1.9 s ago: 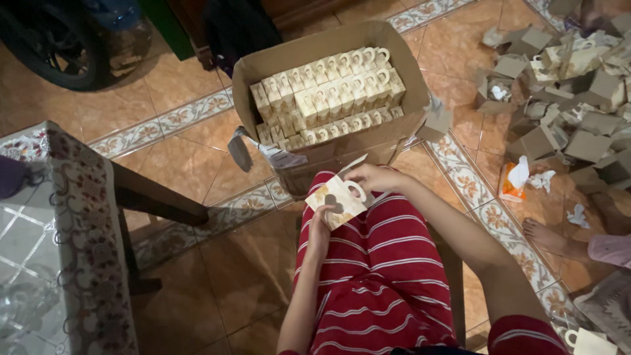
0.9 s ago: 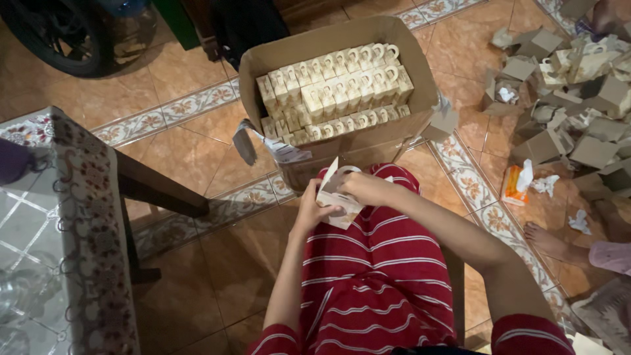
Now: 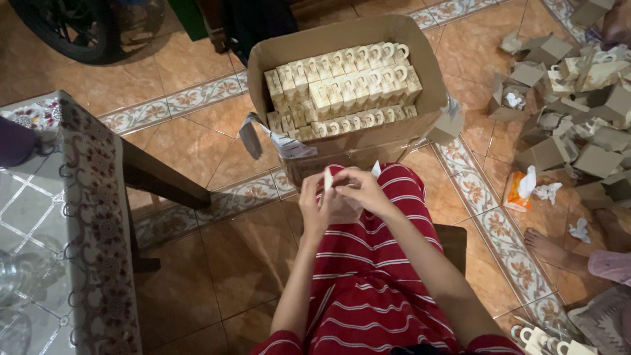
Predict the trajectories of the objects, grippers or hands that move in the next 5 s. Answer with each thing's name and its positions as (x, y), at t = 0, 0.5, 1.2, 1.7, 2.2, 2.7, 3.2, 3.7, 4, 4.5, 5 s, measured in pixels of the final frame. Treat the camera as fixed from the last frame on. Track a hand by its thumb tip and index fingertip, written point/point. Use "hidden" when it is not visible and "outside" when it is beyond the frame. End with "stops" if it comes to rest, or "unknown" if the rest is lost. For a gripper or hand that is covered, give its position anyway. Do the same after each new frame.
left hand: (330, 188)/(324, 174) (322, 185)/(322, 183) (320, 186)/(320, 181) (325, 182)/(322, 180) (323, 188)/(321, 183) (323, 187)/(320, 185) (319, 195)/(320, 182) (321, 196)/(319, 181) (351, 193)/(356, 176) (371, 194)/(372, 188) (370, 184)/(366, 179)
right hand: (338, 189)/(334, 180) (329, 189)/(331, 181) (327, 188)/(327, 180) (330, 186)/(332, 181) (329, 186)/(330, 181) (333, 178)/(335, 178) (373, 169)/(374, 166) (382, 182)/(384, 179) (378, 181)/(379, 179) (390, 179)/(392, 179) (394, 186)/(398, 183)

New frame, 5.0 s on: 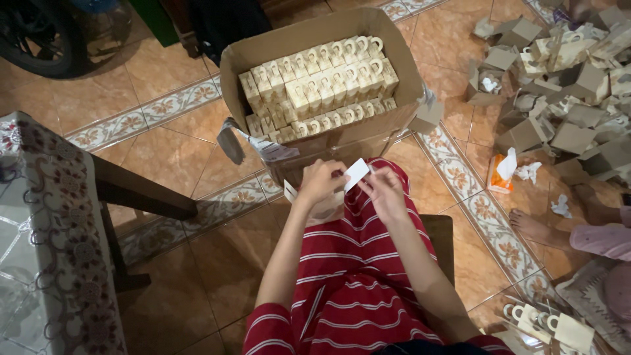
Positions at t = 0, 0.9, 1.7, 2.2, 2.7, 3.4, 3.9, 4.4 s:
right hand: (373, 178)/(377, 175) (356, 175)/(360, 173) (353, 174)/(357, 172) (355, 172)/(359, 172) (348, 179)/(349, 176) stops

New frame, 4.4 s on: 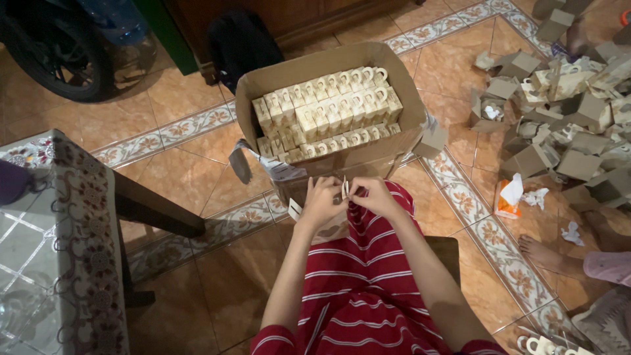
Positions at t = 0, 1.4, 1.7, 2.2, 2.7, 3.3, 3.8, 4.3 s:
small cream gift box with ring handles: (332, 225) (332, 226) (331, 226) (331, 226) (331, 227) (332, 226) (327, 213) (313, 206)
left hand: (346, 202)/(345, 191) (346, 202)/(345, 194) (346, 200)/(346, 192) (346, 200)/(346, 195) (342, 195)/(344, 192) (347, 197)/(339, 187) (316, 212)/(278, 191) (313, 216)/(308, 202)
right hand: (351, 197)/(351, 195) (349, 196)/(355, 193) (350, 196)/(357, 194) (350, 196)/(356, 194) (349, 198)/(354, 196) (348, 196)/(355, 194) (349, 191)/(355, 190) (336, 177)/(342, 177)

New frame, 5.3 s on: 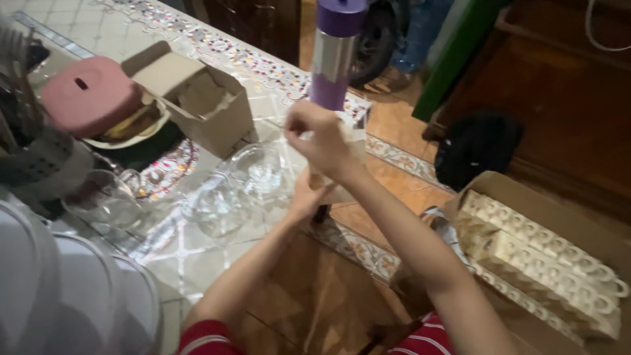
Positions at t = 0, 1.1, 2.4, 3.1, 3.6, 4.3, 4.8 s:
small cream gift box with ring handles: (335, 166) (417, 222) outside outside outside outside outside
left hand: (334, 182)/(327, 165) (398, 237)/(396, 214) outside/(474, 339) (451, 331)/(453, 324) (468, 322)/(480, 314) (455, 327)/(470, 311) (459, 323)/(457, 319)
right hand: (288, 131)/(292, 128) (434, 231)/(444, 205) outside outside outside outside outside

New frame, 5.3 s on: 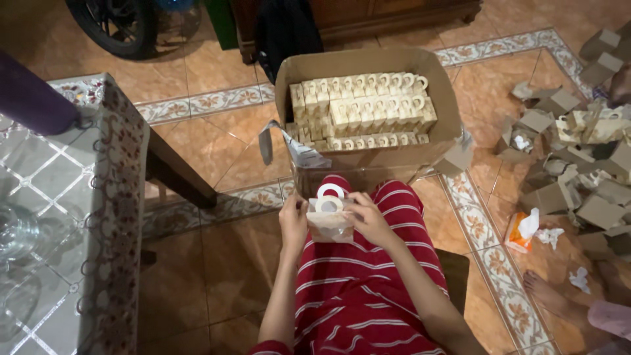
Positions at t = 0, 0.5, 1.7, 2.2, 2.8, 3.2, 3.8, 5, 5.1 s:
small cream gift box with ring handles: (330, 219) (329, 209) (172, 146) (320, 183) (353, 209) (352, 213) (347, 209) (337, 212) (337, 212)
left hand: (304, 202)/(302, 202) (263, 187)/(262, 188) outside (311, 167)/(301, 140) (347, 191)/(344, 186) (345, 197)/(347, 194) (338, 189)/(337, 190) (321, 197)/(319, 192) (321, 197)/(318, 191)
right hand: (345, 215)/(342, 207) (345, 197)/(345, 195) (190, 131)/(194, 134) (338, 174)/(338, 173) (365, 203)/(365, 199) (364, 204)/(367, 199) (354, 200)/(356, 196) (349, 209)/(348, 197) (348, 207)/(349, 197)

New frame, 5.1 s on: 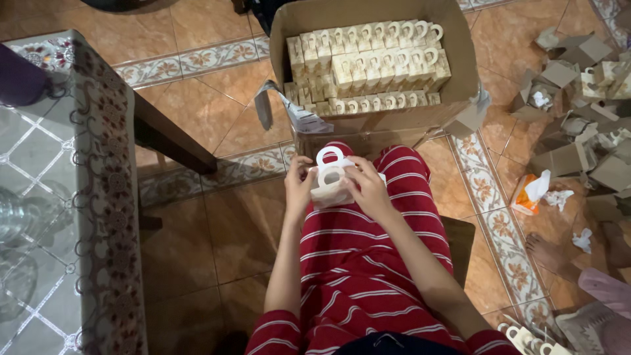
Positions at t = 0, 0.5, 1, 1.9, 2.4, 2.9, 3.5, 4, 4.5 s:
left hand: (315, 169)/(312, 162) (313, 174)/(318, 161) (320, 185)/(317, 175) (320, 178)/(316, 164) (317, 179)/(318, 172) (317, 185)/(317, 180) (313, 175)/(313, 169) (317, 177)/(318, 171) (318, 180)/(320, 176)

